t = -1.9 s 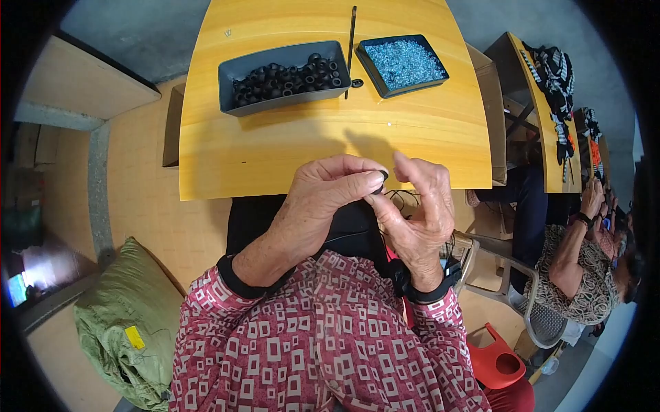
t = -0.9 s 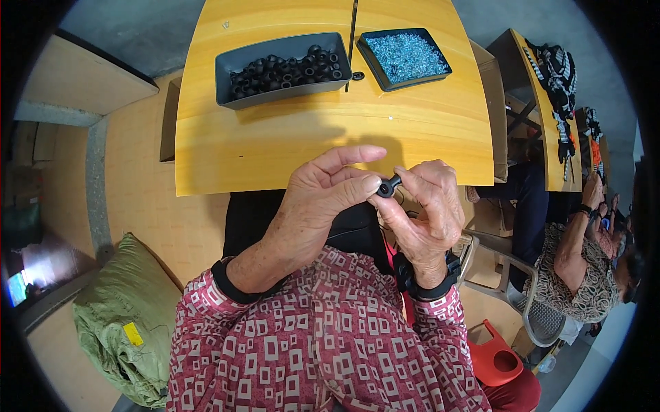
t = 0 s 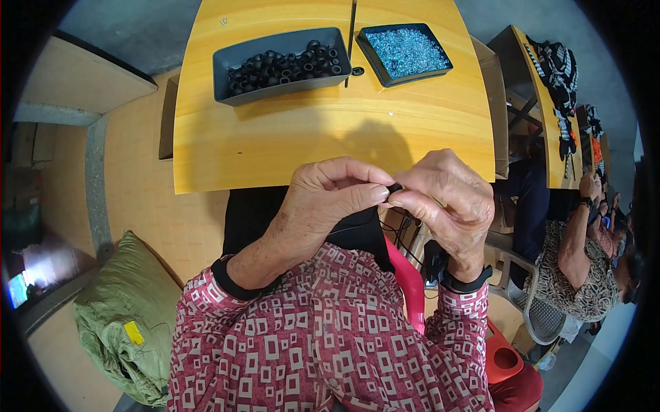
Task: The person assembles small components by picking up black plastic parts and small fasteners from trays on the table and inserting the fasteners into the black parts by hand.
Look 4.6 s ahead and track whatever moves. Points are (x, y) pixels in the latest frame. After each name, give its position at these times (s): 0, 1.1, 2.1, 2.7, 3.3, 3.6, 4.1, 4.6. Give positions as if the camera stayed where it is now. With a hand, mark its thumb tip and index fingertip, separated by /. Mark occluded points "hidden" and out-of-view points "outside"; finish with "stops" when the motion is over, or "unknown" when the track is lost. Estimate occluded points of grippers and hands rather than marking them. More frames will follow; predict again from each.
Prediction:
black round plastic cord lock: (392, 190) (389, 195) (395, 194) (402, 192) (400, 194) (393, 181) (381, 188) (370, 194)
left hand: (378, 196)/(382, 180) (377, 201)/(383, 184) (387, 182)/(396, 185) (394, 188)/(400, 187) (386, 199)/(391, 189) (382, 185)/(387, 178) (369, 189)/(375, 186) (360, 195)/(366, 190)
right hand: (394, 203)/(404, 181) (404, 212)/(403, 184) (387, 200)/(405, 175) (397, 197)/(414, 173) (395, 196)/(414, 177) (388, 187)/(408, 167) (382, 190)/(396, 176) (371, 196)/(381, 182)

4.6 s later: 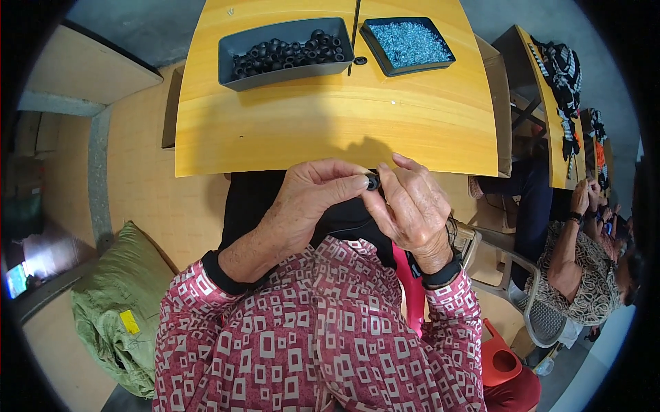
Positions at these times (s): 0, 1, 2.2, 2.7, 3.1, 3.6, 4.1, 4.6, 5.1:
black round plastic cord lock: (371, 181) (382, 164) hidden hidden hidden hidden hidden hidden hidden
black round plastic cord lock: hidden hidden hidden hidden hidden (296, 85) (340, 116) (341, 143) (332, 131)
left hand: (361, 182)/(367, 178) (355, 156)/(368, 156) (155, 107)/(158, 102) (203, 98)/(210, 83) (238, 107)/(247, 97) (284, 99)/(293, 84) (319, 120)/(332, 108) (329, 139)/(338, 131) (320, 131)/(331, 124)
right hand: (372, 185)/(382, 170) (373, 165)/(388, 157) (350, 141)/(342, 121) (304, 50)/(300, 38) (309, 62)/(308, 52) (308, 93)/(292, 60) (346, 132)/(345, 103) (348, 157)/(348, 133) (372, 124)/(375, 101)

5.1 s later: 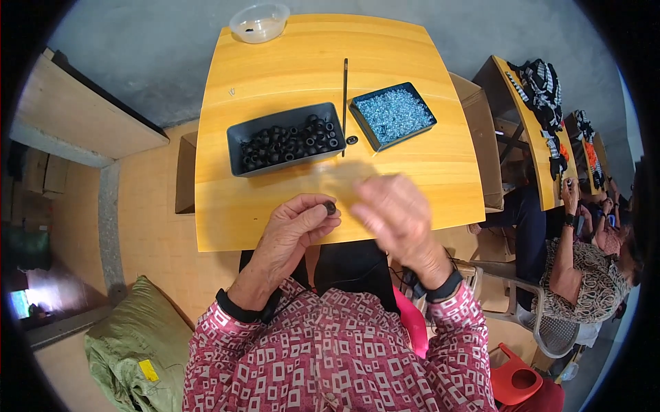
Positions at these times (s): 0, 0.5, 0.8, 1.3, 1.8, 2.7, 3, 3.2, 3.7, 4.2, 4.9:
black round plastic cord lock: (330, 208) (330, 210) (332, 209) (348, 174) (359, 194) (361, 205) (355, 207) (346, 206) (321, 216) (319, 213) (282, 184)
small metal spring: hidden hidden (405, 103) (394, 138) (374, 197) (364, 205) (354, 206) (348, 206) (323, 216) (322, 212) (285, 183)
left hand: (320, 210)/(329, 201) (322, 209)/(331, 204) (323, 207)/(332, 202) (339, 179)/(344, 170) (350, 201)/(353, 183) (348, 208)/(356, 197) (344, 208)/(351, 199) (335, 211)/(342, 201) (312, 219)/(317, 209) (311, 216)/(315, 206) (275, 191)/(280, 181)
right hand: (363, 202)/(363, 182) (409, 106)/(408, 98) (409, 107)/(407, 100) (371, 207)/(360, 187) (386, 207)/(381, 190) (376, 226)/(372, 206) (373, 224)/(368, 200) (383, 169)/(380, 151) (328, 121)/(324, 115) (309, 135)/(306, 130) (315, 179)/(314, 167)

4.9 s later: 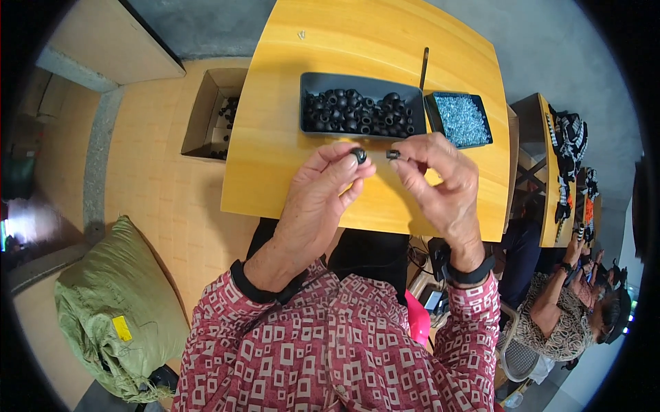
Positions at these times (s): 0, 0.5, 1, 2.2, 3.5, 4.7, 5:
black round plastic cord lock: (358, 156) (405, 164) (388, 168) (430, 202) (438, 215) stops
small metal spring: (362, 156) (409, 165) (392, 169) (435, 204) hidden hidden hidden
small black plastic plunger: (393, 154) (370, 213) (423, 167) (443, 206) (452, 217) (447, 218) (444, 219)
left hand: (349, 162)/(353, 151) (391, 170)/(398, 156) (376, 175)/(382, 162) (420, 205)/(425, 189) (427, 214)/(432, 206) (426, 216)/(430, 209) (426, 218)/(429, 211)
right hand: (399, 163)/(403, 150) (374, 224)/(375, 207) (421, 180)/(424, 162) (440, 212)/(449, 203) (452, 230)/(460, 214) (448, 230)/(454, 212) (445, 231)/(451, 213)

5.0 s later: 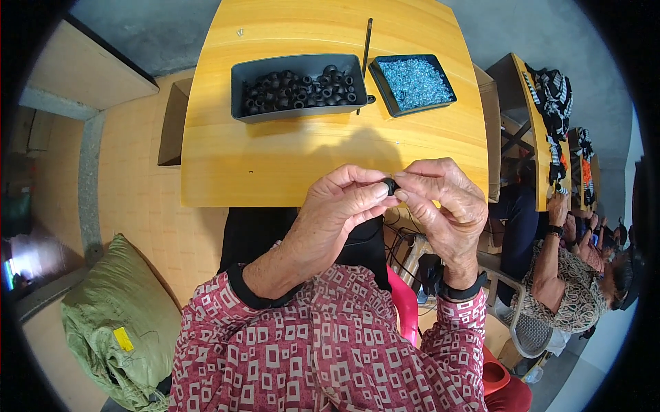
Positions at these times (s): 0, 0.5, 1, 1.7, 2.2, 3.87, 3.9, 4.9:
black round plastic cord lock: (389, 186) (388, 186) (388, 190) (390, 201) (388, 210) (393, 222) (394, 221) (399, 223)
small black plastic plunger: (396, 185) (395, 182) (393, 186) (396, 196) hidden (401, 214) (402, 214) (406, 217)
left hand: (376, 187)/(382, 180) (375, 185)/(380, 182) (375, 191)/(379, 188) (378, 203)/(384, 191) (382, 202)/(387, 199) (388, 230)/(391, 196) (388, 230)/(392, 197) (390, 229)/(395, 216)
right hand: (401, 199)/(402, 177) (382, 202)/(394, 172) (385, 199)/(400, 177) (383, 208)/(397, 187) (380, 217)/(393, 194) (408, 227)/(412, 210) (407, 227)/(412, 211) (399, 230)/(414, 213)

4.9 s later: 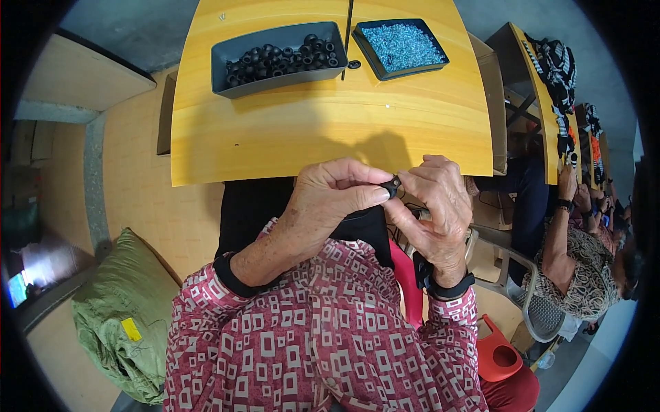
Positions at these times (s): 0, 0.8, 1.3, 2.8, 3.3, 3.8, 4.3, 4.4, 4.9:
left hand: (379, 196)/(385, 182) (379, 192)/(383, 180) (376, 203)/(383, 178) (376, 205)/(382, 185) (379, 205)/(384, 179) (376, 200)/(381, 180) (375, 193)/(376, 169) stops
right hand: (390, 198)/(403, 177) (384, 198)/(397, 177) (385, 203)/(399, 185) (406, 196)/(406, 182) (404, 199)/(406, 183) (400, 196)/(401, 182) (387, 203)/(397, 177) stops

